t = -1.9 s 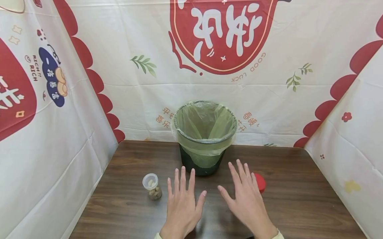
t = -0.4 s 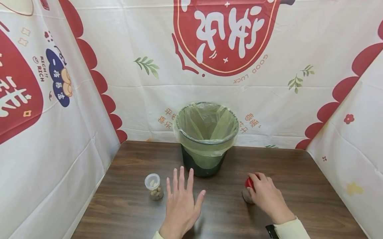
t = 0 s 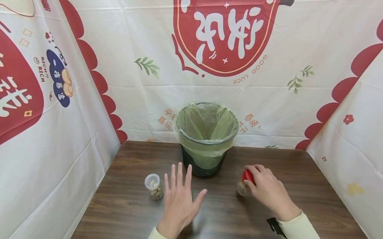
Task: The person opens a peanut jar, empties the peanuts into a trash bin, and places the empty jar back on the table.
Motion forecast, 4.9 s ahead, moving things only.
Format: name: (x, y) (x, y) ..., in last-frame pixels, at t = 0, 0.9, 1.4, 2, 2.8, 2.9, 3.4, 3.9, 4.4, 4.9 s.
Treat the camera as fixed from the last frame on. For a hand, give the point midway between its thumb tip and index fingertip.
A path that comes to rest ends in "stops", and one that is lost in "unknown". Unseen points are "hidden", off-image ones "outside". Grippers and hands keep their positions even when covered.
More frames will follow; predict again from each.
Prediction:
wide clear plastic jar: (244, 187) (211, 183) (207, 189) stops
red jar lid: (248, 177) (229, 178) (224, 184) (221, 184) (220, 185) (220, 185) (219, 183) (220, 185) stops
left hand: (204, 176) (219, 182) (220, 186) (216, 183) (217, 185) (215, 183) stops
right hand: (251, 176) (224, 175) (219, 179) (221, 178) (220, 180) (221, 177) (220, 179) (220, 182) (221, 180) (220, 184)

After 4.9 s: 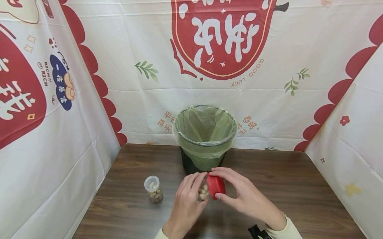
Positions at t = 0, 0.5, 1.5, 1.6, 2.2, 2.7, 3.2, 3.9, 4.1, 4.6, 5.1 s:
wide clear plastic jar: (204, 190) (202, 187) (189, 177) (187, 176) (180, 174) (175, 172) (173, 171) (160, 152) (158, 144) (170, 126) (184, 114)
red jar lid: (216, 186) (213, 183) (237, 169) (243, 169) (263, 173) (262, 188) (262, 193) (266, 195) stops
left hand: (212, 184) (210, 179) (196, 175) (193, 174) (187, 173) (184, 171) (181, 169) (168, 151) (166, 143) (176, 125) (188, 112)
right hand: (218, 185) (218, 177) (242, 169) (248, 168) (267, 174) (267, 186) (266, 192) (270, 181) (270, 173) (260, 146) (245, 121)

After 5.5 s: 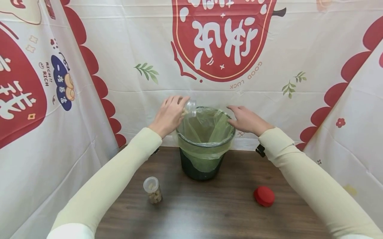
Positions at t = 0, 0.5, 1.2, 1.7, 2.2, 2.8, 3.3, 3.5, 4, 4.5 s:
wide clear plastic jar: (189, 109) (191, 107) (194, 111) (194, 111) (195, 110) (198, 109) (194, 110) (195, 107) (198, 102) (196, 112)
left hand: (194, 105) (196, 101) (201, 107) (201, 109) (202, 105) (203, 103) (200, 106) (201, 101) (203, 97) (201, 107)

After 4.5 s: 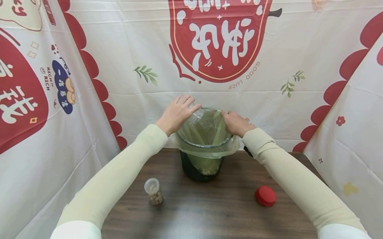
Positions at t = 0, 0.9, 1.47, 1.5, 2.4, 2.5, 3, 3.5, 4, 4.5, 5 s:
wide clear plastic jar: (195, 113) (189, 100) (180, 98) (179, 99) (161, 143) (162, 148) (146, 157) (122, 178) (124, 186) stops
left hand: (200, 108) (192, 94) (183, 98) (183, 99) (170, 142) (172, 147) (155, 156) (128, 178) (130, 186) (128, 182) (136, 172)
right hand: (230, 117) (237, 105) (252, 108) (253, 109) (276, 168) (275, 174) (275, 188) (278, 191) (276, 190) (267, 185) (226, 179)

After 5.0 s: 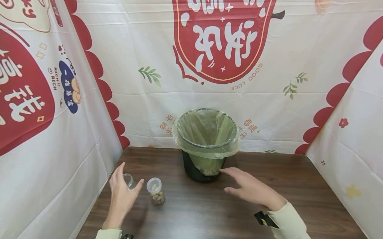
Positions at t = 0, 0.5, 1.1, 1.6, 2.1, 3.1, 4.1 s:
narrow clear plastic jar: (157, 195) (157, 195) (157, 195) (159, 196) (167, 192) (180, 171) (197, 170)
translucent white jar lid: (154, 185) (154, 185) (154, 185) (156, 187) (164, 179) (187, 167) (211, 168)
left hand: (139, 172) (143, 171) (143, 171) (143, 171) (150, 169) (191, 165) (206, 169)
right hand: (227, 179) (182, 176) (152, 189) (159, 188) (169, 179) (188, 166) (212, 164)

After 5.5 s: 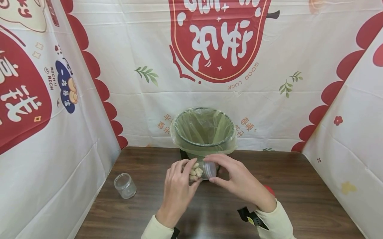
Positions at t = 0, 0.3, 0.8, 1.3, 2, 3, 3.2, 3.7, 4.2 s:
narrow clear plastic jar: (196, 171) (195, 172) (194, 172) (196, 174) (196, 173) (171, 162) (163, 161) (159, 163) (160, 163)
translucent white jar lid: (209, 169) (208, 171) (208, 171) (209, 172) (210, 172) (250, 150) (260, 149) (263, 163) (262, 173)
left hand: (205, 170) (204, 171) (202, 172) (205, 174) (205, 174) (179, 162) (173, 160) (168, 162) (169, 163)
right hand: (213, 170) (211, 169) (209, 171) (211, 172) (210, 172) (250, 149) (259, 149) (265, 163) (266, 172)

